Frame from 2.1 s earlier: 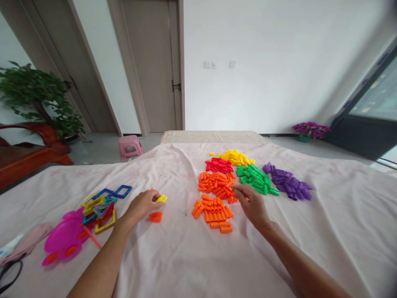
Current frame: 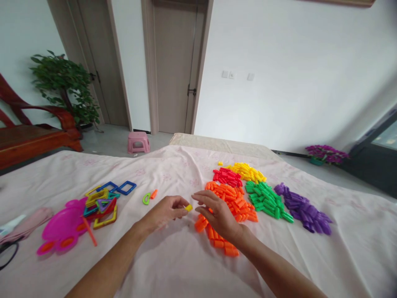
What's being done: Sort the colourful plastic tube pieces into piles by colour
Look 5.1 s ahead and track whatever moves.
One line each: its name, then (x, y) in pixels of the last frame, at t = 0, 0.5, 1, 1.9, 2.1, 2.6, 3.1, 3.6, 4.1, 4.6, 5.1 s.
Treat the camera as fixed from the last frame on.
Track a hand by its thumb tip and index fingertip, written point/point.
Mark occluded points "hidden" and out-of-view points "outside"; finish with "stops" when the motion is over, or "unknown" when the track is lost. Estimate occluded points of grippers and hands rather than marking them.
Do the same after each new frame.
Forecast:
yellow tube piece: (189, 208) (251, 174) hidden hidden hidden hidden hidden hidden hidden hidden hidden
orange double tube piece: (158, 222) (158, 222) (158, 222) (151, 224) (167, 228) (236, 196) hidden hidden hidden hidden hidden
orange single tube piece: (154, 194) (155, 194) (157, 194) (157, 192) (158, 192) (157, 192) (171, 192) hidden hidden hidden hidden
small pile of orange tube pieces: (218, 237) (218, 237) (218, 237) (218, 237) (218, 237) (218, 237) (218, 237) (218, 237) (223, 232) (231, 240) (227, 240)
left hand: (188, 211)/(188, 209) (169, 194)/(167, 192) (154, 198)/(152, 196) (156, 195)/(156, 195) (156, 196)/(156, 195) (156, 195)/(155, 194) (169, 195)/(168, 195) (210, 232)/(209, 222) (229, 250)/(222, 217) (226, 229)/(224, 214) (223, 214)/(214, 187)
right hand: (197, 207)/(190, 200) (251, 174)/(249, 173) (268, 177)/(266, 174) (160, 229)/(156, 223) (168, 231)/(164, 227) (236, 198)/(234, 193) (237, 200)/(232, 195) (244, 213)/(239, 209) (233, 220)/(228, 220) (250, 211)/(245, 214) (238, 212)/(243, 198)

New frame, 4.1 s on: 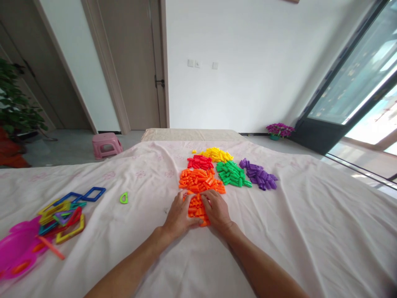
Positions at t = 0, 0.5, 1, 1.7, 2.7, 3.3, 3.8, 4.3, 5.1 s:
small pile of orange tube pieces: (197, 209) (204, 213) (201, 214) (201, 214) (201, 214) (202, 214) (209, 216) (239, 212) (250, 203)
left hand: (203, 221)/(196, 197) (198, 205)/(196, 194) (198, 194)/(189, 173) (194, 190)/(188, 171) (194, 191)/(188, 172) (195, 199)/(189, 180) (212, 236)/(208, 200) (244, 230)/(239, 199) (252, 190)/(247, 181)
right hand: (204, 196)/(200, 198) (217, 185)/(214, 190) (210, 189)/(213, 177) (245, 179)/(250, 169) (245, 166)/(259, 160) (235, 185)/(235, 178) (210, 237)/(209, 199) (236, 224)/(238, 195) (243, 202)/(244, 190)

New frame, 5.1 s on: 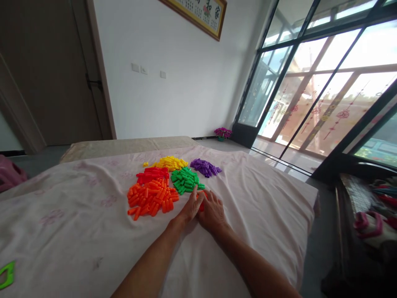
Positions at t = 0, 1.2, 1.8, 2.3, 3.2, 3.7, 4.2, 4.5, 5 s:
small pile of orange tube pieces: (202, 206) (218, 186) (210, 186) stops
blue square magnetic tile: outside outside outside (9, 244) (103, 208) (97, 209) (103, 205) (96, 209) hidden
blue square magnetic tile: outside outside outside outside outside (70, 224) (65, 218) (54, 212) (86, 211)
left hand: (202, 192)/(199, 184) (195, 245)/(194, 219) outside outside (36, 259)/(47, 252) (76, 232)/(73, 221) (78, 216)/(73, 216) (63, 205)/(71, 213) (91, 219)/(99, 204)
right hand: (197, 206)/(197, 193) (209, 197)/(208, 195) (106, 251)/(98, 259) (92, 251)/(82, 259) (107, 213)/(98, 215) (100, 203)/(101, 200) (104, 203)/(104, 199) (103, 214)/(92, 214) (106, 214)/(104, 199)

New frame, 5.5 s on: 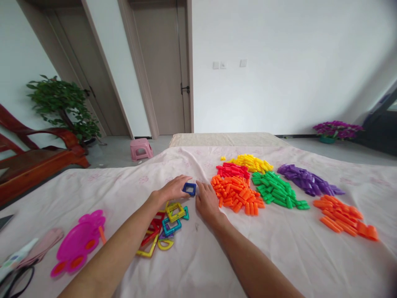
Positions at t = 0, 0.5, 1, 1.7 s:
yellow square magnetic tile: (175, 211) (173, 207) (181, 196) (182, 193)
teal square magnetic tile: (172, 225) (172, 225) (175, 206) (177, 207)
left hand: (189, 196)/(193, 180) (172, 217)/(176, 200) (175, 213)/(177, 203) (187, 207)/(188, 202)
right hand: (200, 195)/(195, 182) (180, 217)/(174, 213) (186, 201)/(185, 201) (183, 202)/(183, 199)

